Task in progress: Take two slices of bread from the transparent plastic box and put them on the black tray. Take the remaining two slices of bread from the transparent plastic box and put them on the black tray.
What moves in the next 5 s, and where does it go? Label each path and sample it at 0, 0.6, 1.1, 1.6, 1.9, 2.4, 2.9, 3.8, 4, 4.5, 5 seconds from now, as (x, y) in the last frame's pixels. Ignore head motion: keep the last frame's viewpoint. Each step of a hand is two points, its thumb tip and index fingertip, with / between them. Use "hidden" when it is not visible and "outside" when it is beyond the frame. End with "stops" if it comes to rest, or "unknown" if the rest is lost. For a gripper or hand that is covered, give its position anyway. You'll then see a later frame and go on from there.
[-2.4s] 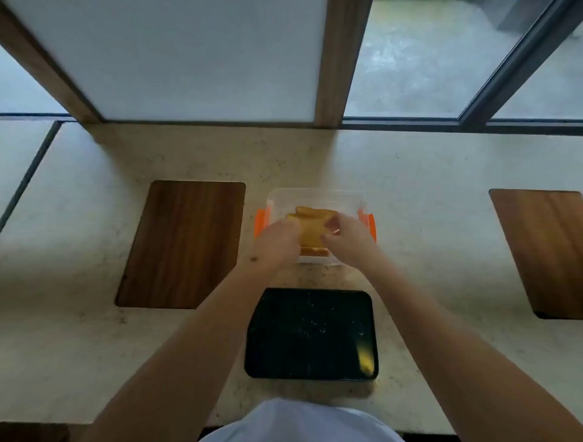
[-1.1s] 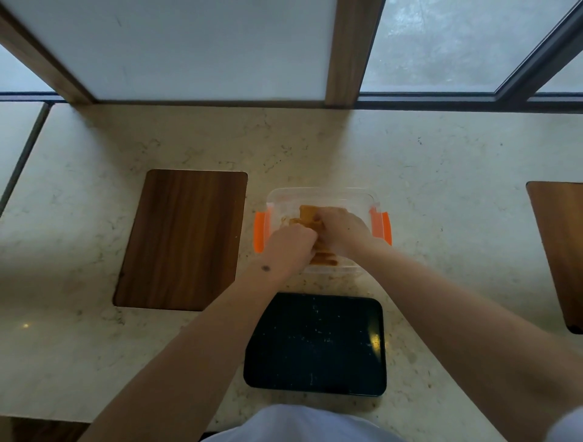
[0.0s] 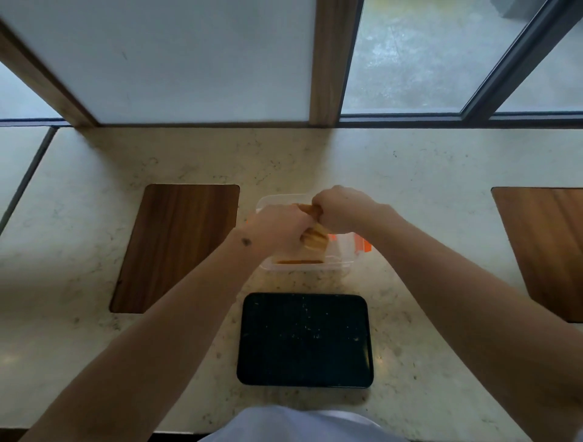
pale bread slice: (312, 212) (339, 339) (299, 341) (269, 318) (271, 318) (267, 314) stops
browned bread slice: (313, 239) (233, 340) (241, 347) (233, 339) (234, 336) (238, 342) (269, 348) (268, 355) (268, 354) (269, 355) (268, 361)
left hand: (306, 234)/(309, 233) (232, 338)/(226, 331) (238, 350)/(231, 359) (228, 342)/(220, 355) (229, 338)/(222, 350) (232, 341)/(228, 342) (264, 352)/(267, 350) (247, 351)/(239, 329) (248, 352)/(241, 331) (253, 354)/(248, 335) (296, 275)/(297, 261)
right hand: (320, 213)/(321, 220) (343, 342)/(342, 335) (301, 340)/(304, 331) (274, 322)/(274, 291) (283, 342)/(287, 299) (278, 334)/(284, 297) (277, 341)/(274, 324) (282, 350)/(285, 341) (283, 351)/(289, 341) (278, 352)/(283, 347) (296, 277)/(300, 287)

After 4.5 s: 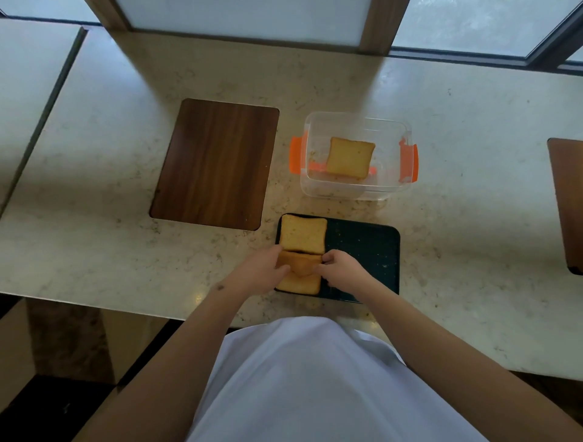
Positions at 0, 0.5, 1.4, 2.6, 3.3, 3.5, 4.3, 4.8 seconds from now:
pale bread slice: (350, 158) (350, 158) (356, 157) (420, 209) (371, 248) (375, 249) (371, 245) (376, 242)
pale bread slice: hidden hidden hidden (319, 170) (305, 264) (305, 267) (309, 264) (322, 258)
left hand: (289, 264)/(283, 250) (355, 177)/(353, 169) (360, 187)/(351, 180) (306, 165)/(305, 157) (302, 260)/(298, 249) (303, 262)/(298, 252) (308, 258)/(302, 249) (318, 249)/(313, 241)
right hand: (311, 267)/(316, 263) (345, 189)/(349, 199) (365, 162)/(368, 159) (435, 203)/(421, 205) (384, 244)/(382, 250) (381, 257)/(396, 251) (377, 261)/(383, 236) (363, 251)/(374, 240)

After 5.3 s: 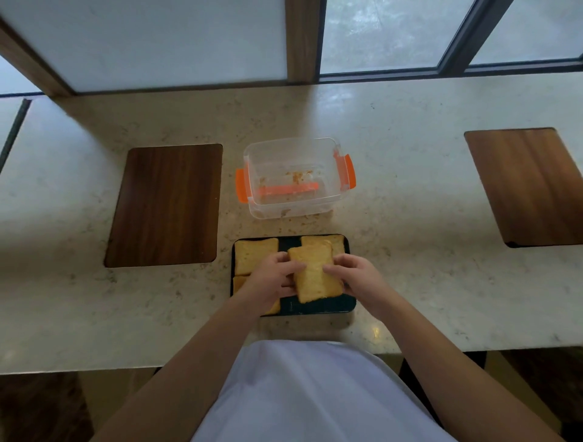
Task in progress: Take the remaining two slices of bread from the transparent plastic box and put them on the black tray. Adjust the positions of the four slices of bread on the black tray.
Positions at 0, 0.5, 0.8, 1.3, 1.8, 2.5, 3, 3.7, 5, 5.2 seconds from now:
pale bread slice: (315, 272) (323, 277) (325, 289) stops
left hand: (307, 264)/(302, 258) (315, 266)/(314, 262) (312, 279)/(308, 276) (310, 277)/(300, 272) (304, 276)/(297, 266) (235, 261)/(241, 263) (243, 260)/(239, 267) (217, 299)/(230, 291) (247, 266)/(241, 257) (246, 267)/(242, 267)
right hand: (323, 266)/(319, 265) (329, 264)/(330, 256) (343, 275)/(345, 267) (343, 281)/(343, 276) (353, 277)/(350, 273) (280, 267)/(288, 259) (280, 269)/(288, 261) (273, 295)/(275, 296) (278, 275)/(284, 262) (278, 274)/(285, 260)

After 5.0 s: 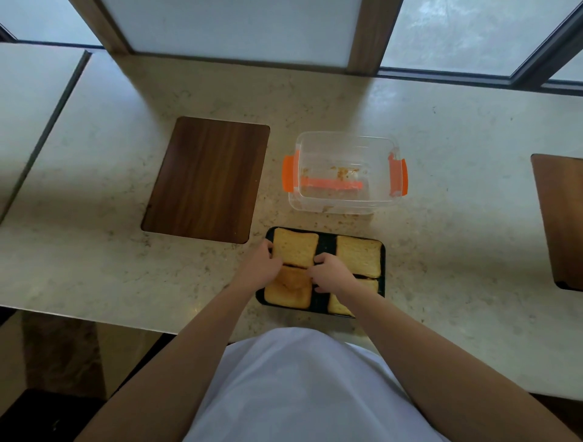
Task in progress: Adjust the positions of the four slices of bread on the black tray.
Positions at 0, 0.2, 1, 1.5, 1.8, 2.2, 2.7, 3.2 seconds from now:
left hand: (279, 256)/(274, 245) (279, 257)/(274, 255) (341, 257)/(335, 244) (330, 272)/(328, 261) (324, 300)/(322, 280) (326, 292)/(321, 275) (335, 275)/(330, 247) (342, 276)/(337, 250)
right hand: (309, 270)/(315, 257) (309, 269)/(316, 256) (370, 269)/(379, 256) (375, 281)/(384, 269) (368, 294)/(378, 286) (360, 286)/(368, 282) (362, 271)/(370, 265) (367, 271)/(377, 266)

